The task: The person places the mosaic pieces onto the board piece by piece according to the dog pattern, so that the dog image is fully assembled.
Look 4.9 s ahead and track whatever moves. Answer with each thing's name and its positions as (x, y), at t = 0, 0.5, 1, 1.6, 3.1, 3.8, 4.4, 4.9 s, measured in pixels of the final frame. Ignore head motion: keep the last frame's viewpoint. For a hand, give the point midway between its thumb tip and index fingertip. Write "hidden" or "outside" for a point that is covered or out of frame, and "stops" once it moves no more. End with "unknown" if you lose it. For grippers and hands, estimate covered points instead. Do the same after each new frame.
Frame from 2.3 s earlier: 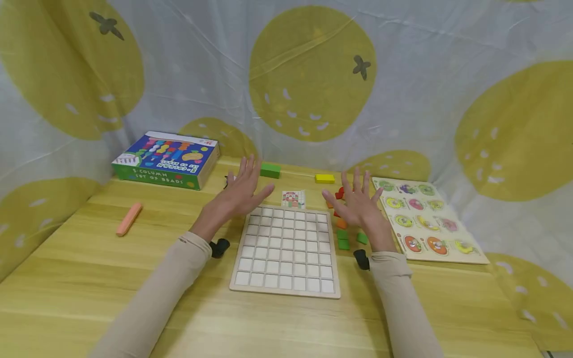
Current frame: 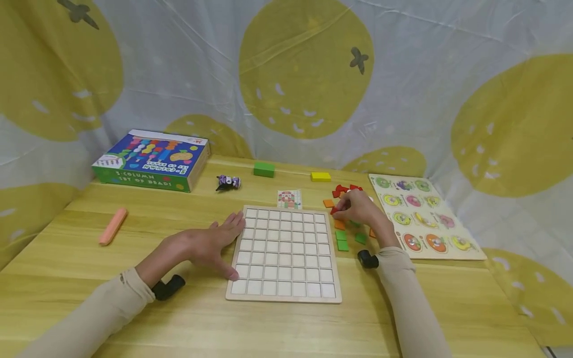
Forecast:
red quarter-circle tile: (335, 211) (333, 209) (331, 208) (315, 210) (262, 215) stops
right hand: (329, 216) (329, 214) (320, 215) (306, 215) (257, 212) (265, 207) (316, 197) (323, 203)

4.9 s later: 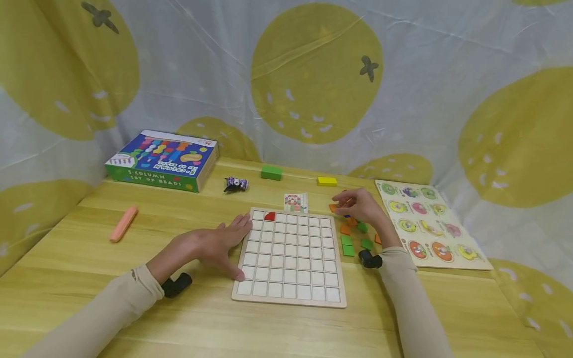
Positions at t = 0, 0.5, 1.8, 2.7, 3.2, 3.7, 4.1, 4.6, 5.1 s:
orange square tile: (333, 208) (333, 211) (287, 217) (280, 219) stops
right hand: (329, 207) (330, 213) (284, 215) (277, 217) (276, 220) (276, 220) (278, 221) (284, 211) (330, 193)

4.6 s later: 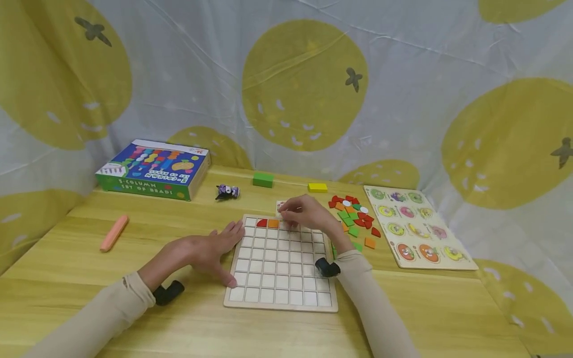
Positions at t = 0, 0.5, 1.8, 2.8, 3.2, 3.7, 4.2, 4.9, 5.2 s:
red quarter-circle tile: (332, 204) hidden (328, 209) (326, 218) (325, 218) (326, 215) (319, 218) (297, 220) (288, 224)
right hand: (276, 216) (320, 198) (324, 210) (321, 219) (322, 222) (322, 221) (314, 221) (290, 221) (282, 222)

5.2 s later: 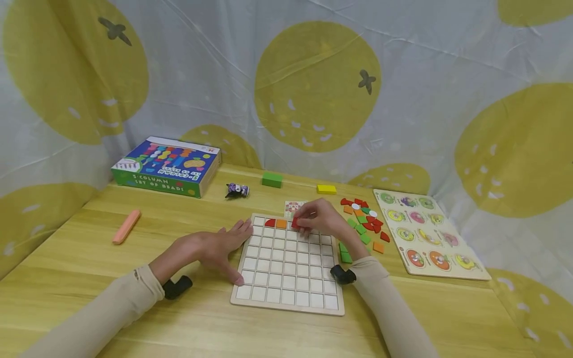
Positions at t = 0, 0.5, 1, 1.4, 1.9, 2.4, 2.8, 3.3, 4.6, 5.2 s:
red quarter-circle tile: (371, 219) (371, 219) (371, 219) (371, 219) (371, 219) (371, 219) (373, 219) (371, 218) (332, 217) (273, 225)
right hand: (290, 222) (288, 222) (286, 224) (299, 214) (333, 208) (362, 222) (365, 226) (364, 227) (324, 217) (269, 223)

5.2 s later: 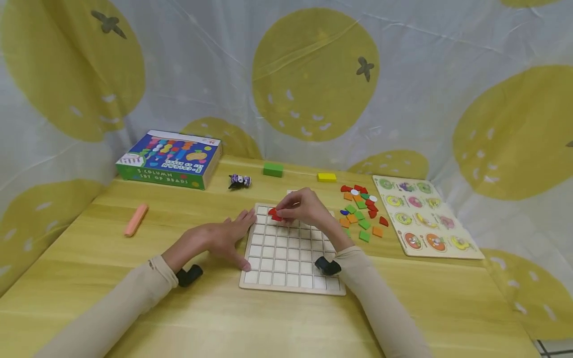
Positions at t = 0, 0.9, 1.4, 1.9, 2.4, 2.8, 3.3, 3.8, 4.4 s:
red quarter-circle tile: (277, 216) (261, 219) stops
right hand: (272, 214) (256, 216) (258, 214) (303, 197) (342, 190) (360, 192) (368, 196) (369, 201) (373, 204)

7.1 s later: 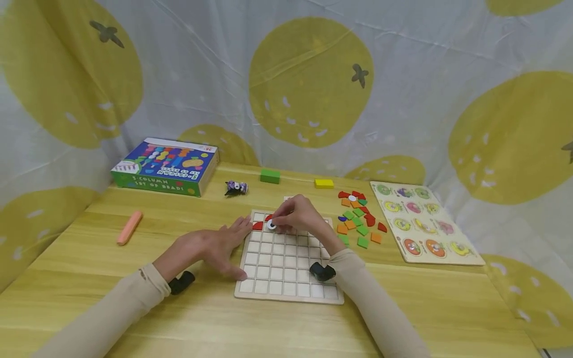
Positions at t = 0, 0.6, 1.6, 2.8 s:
right hand: (266, 223) (267, 221) (261, 228) (336, 188)

